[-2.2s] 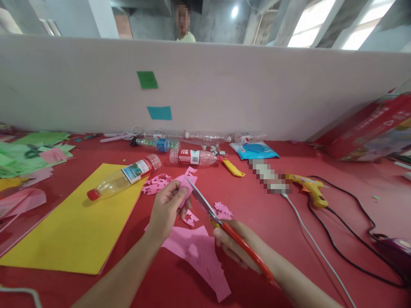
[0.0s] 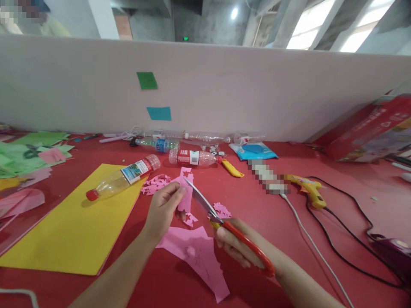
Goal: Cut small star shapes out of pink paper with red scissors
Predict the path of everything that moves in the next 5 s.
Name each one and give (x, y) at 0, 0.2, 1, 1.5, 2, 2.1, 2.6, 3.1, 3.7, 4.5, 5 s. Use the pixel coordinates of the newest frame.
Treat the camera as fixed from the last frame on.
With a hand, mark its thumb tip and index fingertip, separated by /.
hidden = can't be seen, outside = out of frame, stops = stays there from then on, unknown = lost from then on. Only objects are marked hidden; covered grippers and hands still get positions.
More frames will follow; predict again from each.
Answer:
red-handled scissors: (222, 222) (220, 224) (216, 229) (217, 227) (223, 216) (221, 219) (215, 227) stops
small pink paper strip: (185, 193) (186, 193) (188, 194) (185, 194) (192, 180) (188, 183) (169, 182) stops
left hand: (188, 188)/(182, 205) (190, 189)/(182, 207) (189, 189)/(183, 208) (189, 188)/(181, 205) (201, 196)/(203, 209) (198, 192)/(203, 208) (180, 184)/(184, 193) (179, 186)/(183, 196) (180, 185)/(186, 200) (180, 185)/(184, 202) (174, 185)/(177, 196)
right hand: (214, 228)/(223, 245) (213, 228)/(221, 249) (210, 230)/(214, 252) (204, 228)/(218, 249) (215, 215)/(219, 237) (213, 217)/(218, 238) (199, 229)/(216, 246) (206, 234)/(218, 252) (205, 230)/(218, 249) stops

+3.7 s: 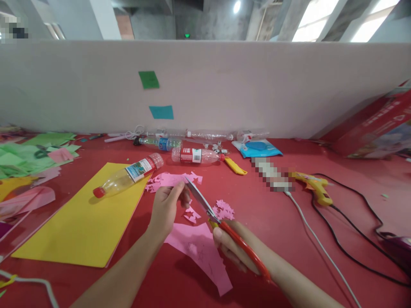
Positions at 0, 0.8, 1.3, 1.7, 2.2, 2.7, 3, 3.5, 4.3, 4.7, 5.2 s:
small pink paper strip: (171, 180) (171, 179) (169, 180) (177, 184) (177, 184) (180, 185) (178, 185) (177, 184) (178, 182) (177, 178) (178, 182)
left hand: (183, 182)/(189, 197) (183, 182)/(187, 198) (177, 183)/(180, 193) (185, 185)/(189, 199) (186, 185)/(188, 199) (187, 186)/(191, 201) (187, 185)/(190, 203) (185, 184)/(185, 200) (190, 186)/(189, 195) (185, 184)/(182, 192) (190, 187)/(191, 193)
right hand: (208, 225)/(221, 245) (206, 226)/(222, 243) (208, 225)/(223, 245) (208, 227)/(215, 246) (210, 225)/(217, 248) (210, 224)/(211, 247) (207, 223)/(215, 246) (201, 222)/(215, 242) (208, 220)/(216, 244) stops

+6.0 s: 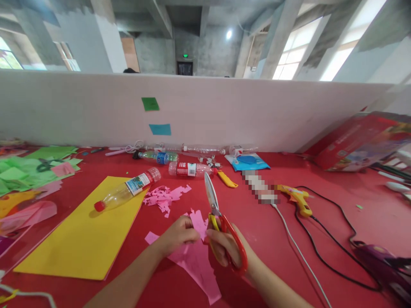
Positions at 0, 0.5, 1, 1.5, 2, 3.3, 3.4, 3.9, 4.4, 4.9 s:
red-handled scissors: (220, 218) (226, 219) (208, 233) (208, 235) stops
small pink paper strip: (199, 224) (209, 216) (176, 188) (181, 188) (182, 188) (179, 189) (177, 190) (174, 194) stops
left hand: (197, 237)/(192, 240) (210, 227)/(207, 236) (176, 197)/(175, 204) (181, 198)/(179, 211) (181, 197)/(179, 211) (178, 198)/(177, 213) (179, 199)/(179, 213) (182, 202)/(182, 216) stops
right hand: (206, 230)/(213, 241) (210, 225)/(214, 234) (198, 247)/(210, 250) (198, 247)/(214, 253) (197, 242)/(212, 255) (199, 240)/(215, 253) (200, 239)/(212, 255) (203, 242)/(205, 258) (203, 241)/(205, 259) (203, 237)/(208, 259)

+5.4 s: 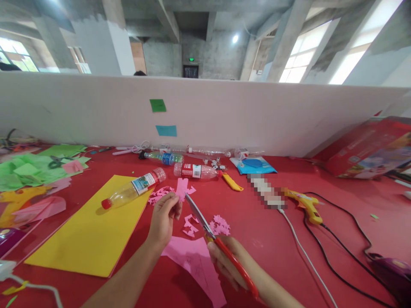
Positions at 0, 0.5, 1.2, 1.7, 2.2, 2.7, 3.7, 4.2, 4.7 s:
small pink paper strip: (182, 188) (187, 188) (191, 192) (191, 192) (191, 193) (191, 193) (191, 192) (187, 190) (188, 190)
left hand: (179, 196)/(177, 205) (180, 194)/(180, 200) (182, 197)/(182, 207) (182, 197)/(182, 207) (183, 197)/(183, 206) (182, 197)/(182, 208) (182, 200)/(181, 209) (183, 202)/(181, 213) (184, 201)/(181, 213)

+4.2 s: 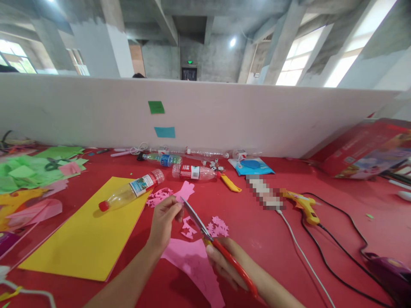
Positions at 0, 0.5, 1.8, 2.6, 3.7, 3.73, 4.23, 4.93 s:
small pink paper strip: (186, 191) (186, 191) (187, 192) (186, 196) (183, 198) (183, 198) (182, 200) (183, 201)

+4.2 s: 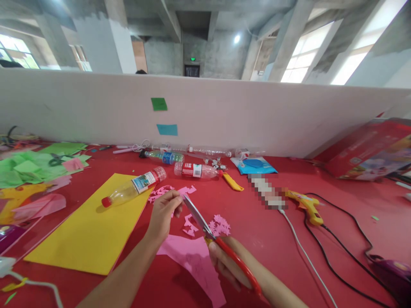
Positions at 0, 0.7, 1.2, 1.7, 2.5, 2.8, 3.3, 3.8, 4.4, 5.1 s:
red-handled scissors: (215, 239) (215, 238) (215, 238) (215, 239) (214, 238) (213, 238) (214, 239) (213, 239) (239, 216) (245, 208)
small pink paper strip: (184, 198) (185, 199) (193, 203) (196, 199) (196, 198) (197, 199) (197, 199) (197, 197) (214, 216) (222, 207)
left hand: (181, 197)/(181, 205) (181, 197)/(180, 204) (182, 197)/(182, 203) (185, 199)/(184, 208) (187, 198)/(188, 207) (188, 199)/(189, 207) (186, 201)/(186, 210) (187, 201)/(186, 209) (203, 215)/(199, 225) (217, 227)/(217, 233)
right hand: (206, 240)/(216, 263) (205, 240)/(218, 260) (208, 241)/(216, 263) (209, 242)/(216, 265) (210, 241)/(213, 263) (208, 241)/(212, 262) (206, 241)/(214, 263) (204, 241)/(213, 262) (222, 217)/(230, 236) (229, 211)/(237, 231)

